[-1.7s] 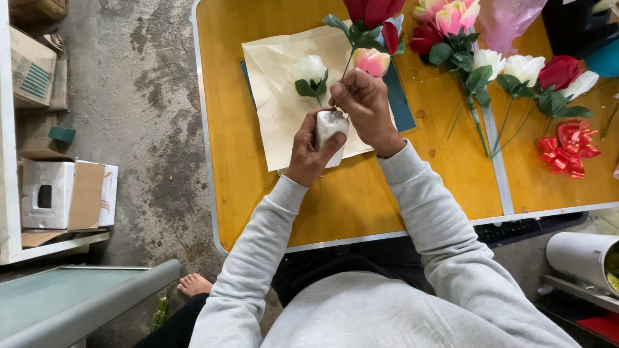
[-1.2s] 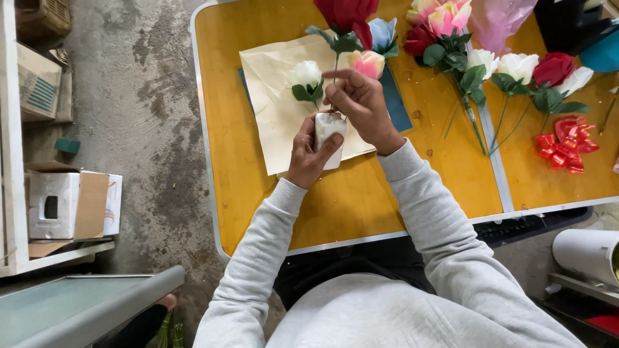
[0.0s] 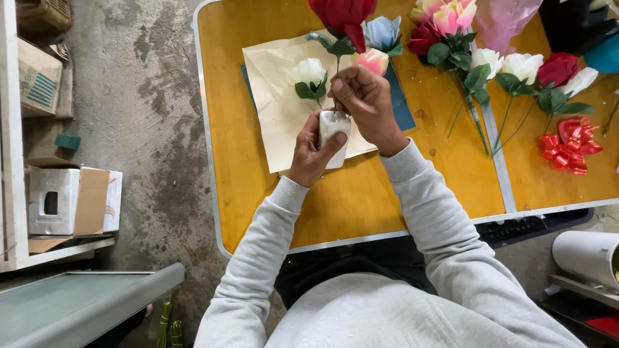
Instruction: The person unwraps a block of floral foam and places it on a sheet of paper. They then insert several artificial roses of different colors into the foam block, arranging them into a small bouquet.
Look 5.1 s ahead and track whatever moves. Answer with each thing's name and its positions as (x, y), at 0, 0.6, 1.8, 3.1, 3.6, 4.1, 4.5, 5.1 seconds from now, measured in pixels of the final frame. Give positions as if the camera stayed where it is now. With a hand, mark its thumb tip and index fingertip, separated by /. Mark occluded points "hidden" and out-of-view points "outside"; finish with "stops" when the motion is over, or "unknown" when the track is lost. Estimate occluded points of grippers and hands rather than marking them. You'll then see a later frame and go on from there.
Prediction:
white foam block: (335, 135) (329, 135) (332, 113) (330, 115) (330, 115) (333, 114) (294, 98) (319, 106)
large red artificial rose: (343, 19) (351, 22) (367, 49) (336, 38) (356, 50) (347, 36) (225, 32) (292, 28)
left hand: (344, 136)/(336, 109) (339, 135)/(330, 111) (343, 127)/(333, 99) (343, 125)/(334, 97) (342, 124)/(332, 94) (343, 129)/(331, 95) (310, 111)/(282, 85) (336, 119)/(312, 90)
right hand: (334, 80)/(332, 83) (333, 86)/(334, 88) (339, 90)/(340, 94) (332, 88)/(339, 92) (343, 88)/(337, 100) (344, 85)/(341, 92) (388, 80)/(388, 83) (366, 107)/(362, 108)

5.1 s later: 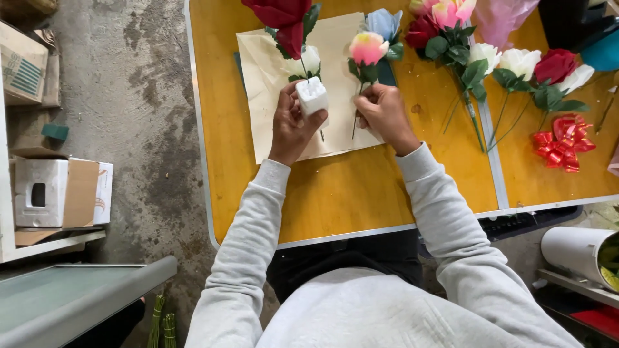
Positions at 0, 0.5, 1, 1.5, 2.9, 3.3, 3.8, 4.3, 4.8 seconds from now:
white foam block: (312, 99) (307, 99) (311, 102) (309, 99) (292, 90) (302, 104) (305, 100) (304, 99) (304, 90)
large red artificial rose: (284, 16) (295, 16) (263, 20) (269, 16) (258, 20) (312, 9) (287, 3) (295, 6) (281, 14)
pink and yellow artificial rose: (368, 50) (363, 37) (367, 37) (376, 33) (382, 39) (261, 51) (242, 69) (256, 60) (400, 18)
left hand: (329, 112)/(305, 82) (320, 110)/(298, 74) (324, 113)/(293, 73) (325, 112)/(299, 83) (302, 106)/(278, 74) (317, 111)/(303, 81) (314, 107)/(307, 90) (314, 106)/(308, 90) (311, 104)/(288, 70)
right hand: (360, 100)/(356, 101) (360, 92)/(356, 89) (361, 95)/(357, 87) (372, 88)/(370, 76) (362, 94)/(364, 94) (304, 89)/(303, 83) (298, 77)/(301, 84) (298, 76)/(303, 83) (329, 44)/(337, 40)

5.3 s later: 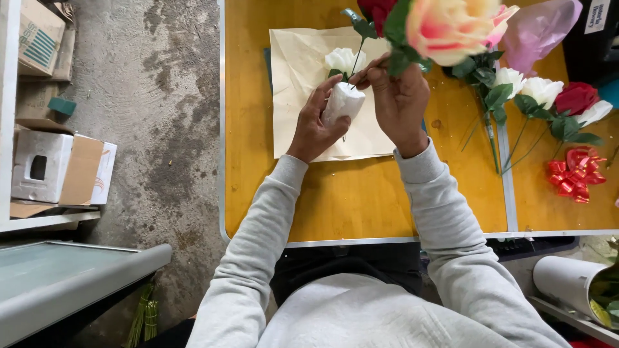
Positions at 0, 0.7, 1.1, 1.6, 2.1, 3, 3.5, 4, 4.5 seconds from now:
white foam block: (343, 104) (344, 115) (340, 113) (342, 117) (340, 115) (339, 116) (343, 107) (348, 107) (366, 108)
large red artificial rose: (375, 14) (376, 18) (376, 21) (373, 22) (370, 18) (369, 13) (344, 7) (340, 4) outside
pink and yellow artificial rose: (451, 27) (366, 30) (329, 25) (323, 34) (323, 34) (333, 41) (300, 31) (293, 22) (314, 15)
left hand: (346, 119)/(341, 77) (356, 119)/(343, 87) (355, 118)/(347, 89) (357, 122)/(350, 94) (353, 122)/(348, 102) (348, 114)/(347, 89) (347, 110)/(338, 81) (329, 74)/(334, 62) (353, 74)/(355, 78)
right hand: (374, 69)/(376, 69) (359, 80)/(358, 86) (347, 86)/(349, 88) (344, 87)/(343, 87) (343, 90)/(342, 89) (350, 85)/(345, 93) (360, 101)/(371, 73) (344, 123)/(362, 86) (371, 110)/(381, 82)

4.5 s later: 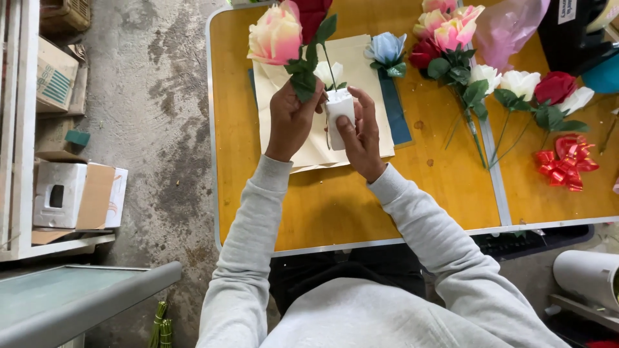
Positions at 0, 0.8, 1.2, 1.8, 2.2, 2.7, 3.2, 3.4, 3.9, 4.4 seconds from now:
white foam block: (339, 116) (344, 118) (345, 120) (339, 117) (331, 113) (333, 114) (335, 114) (332, 112) (302, 108) (316, 111)
large red artificial rose: (313, 15) (328, 17) (329, 20) (322, 16) (293, 21) (310, 14) (313, 18) (307, 12) (255, 21) (283, 36)
pink and yellow artificial rose: (278, 37) (289, 56) (288, 58) (289, 48) (265, 51) (277, 56) (279, 61) (282, 47) (242, 64) (266, 73)
white artificial rose: (330, 74) (330, 74) (330, 74) (330, 74) (330, 74) (330, 74) (330, 74) (330, 74) (330, 74) (309, 75)
left hand: (321, 86)/(323, 90) (324, 99)/(330, 102) (325, 100)/(330, 105) (317, 96)/(322, 100) (305, 93)/(307, 91) (312, 96)/(313, 91) (317, 100)/(317, 97) (314, 100)/(309, 84) (298, 109)/(293, 95) (312, 114)/(302, 97)
right hand: (344, 117)/(351, 91) (348, 126)/(355, 101) (349, 126)/(357, 102) (342, 122)/(351, 94) (338, 127)/(349, 101) (339, 127)/(349, 98) (341, 127)/(352, 98) (339, 128)/(350, 100) (359, 98)/(352, 93) (338, 123)/(333, 114)

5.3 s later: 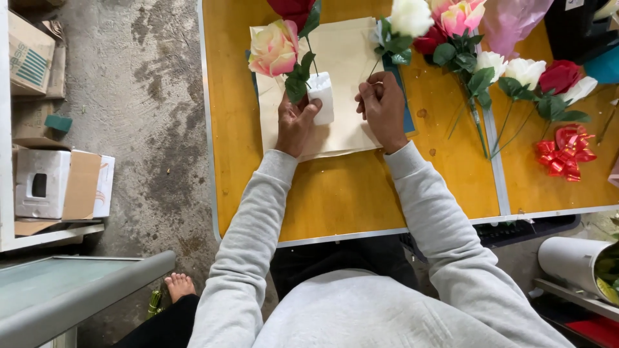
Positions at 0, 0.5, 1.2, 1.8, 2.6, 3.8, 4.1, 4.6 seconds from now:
white foam block: (320, 97) (319, 97) (326, 104) (306, 101) (331, 120) (327, 65) (326, 77) (322, 84)
large red artificial rose: (294, 12) (294, 8) outside (205, 2) (366, 13) outside outside outside
pink and yellow artificial rose: (275, 49) (276, 69) (255, 35) (217, 60) (310, 50) outside outside (281, 32)
white artificial rose: (408, 18) outside outside (283, 7) (324, 12) outside outside outside
left hand: (320, 101)/(310, 82) (319, 106)/(309, 83) (315, 111)/(333, 66) (285, 109)/(306, 70) (334, 126)/(350, 88) (330, 65)/(322, 39) (328, 80)/(320, 50) (320, 94)/(311, 69)
right hand: (365, 84)/(366, 82) (360, 85)/(360, 81) (349, 95)/(352, 78) (345, 103)/(338, 96) (337, 107)/(329, 101) (363, 19)/(361, 19) (362, 22)/(368, 18) (352, 37)/(348, 32)

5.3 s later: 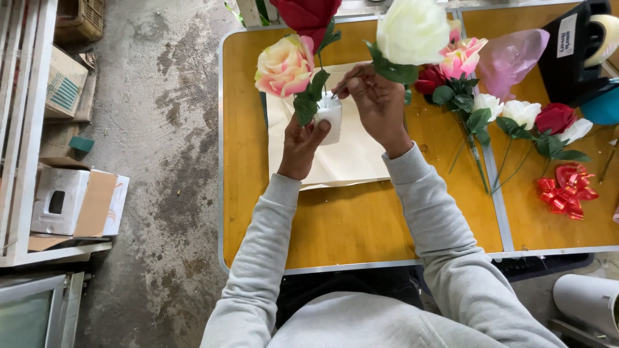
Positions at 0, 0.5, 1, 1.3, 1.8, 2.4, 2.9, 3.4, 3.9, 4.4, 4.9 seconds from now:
white foam block: (329, 118) (337, 130) (351, 140) (340, 147) (351, 153) stops
large red artificial rose: (308, 15) (340, 24) (371, 41) (345, 44) (352, 52) (358, 59) (347, 57) (358, 60) (362, 61) (353, 60) (348, 59)
pink and yellow artificial rose: (285, 67) (308, 70) (335, 79) (312, 86) (323, 87) (320, 92) (314, 89) (323, 94) (326, 93) (320, 95) (317, 94)
white artificial rose: (412, 34) (439, 59) (440, 71) (423, 71) (442, 75) (468, 83) (464, 82) (478, 82) (451, 82) (445, 75) (450, 81)
left hand: (326, 123)/(321, 98) (336, 130)/(332, 109) (351, 137)/(349, 118) (340, 145)/(337, 128) (354, 151)/(349, 128) (350, 152)/(345, 121) (345, 150)/(340, 119) (349, 153)/(344, 127) (351, 152)/(347, 130) (349, 152)/(344, 130) (348, 154)/(342, 133)
right hand: (349, 79)/(346, 79) (368, 94)/(362, 91) (376, 107)/(374, 103) (363, 114)/(363, 110) (381, 117)/(382, 110) (398, 115)/(396, 111) (394, 117)/(392, 114) (403, 115)/(402, 111) (387, 120)/(385, 118) stops

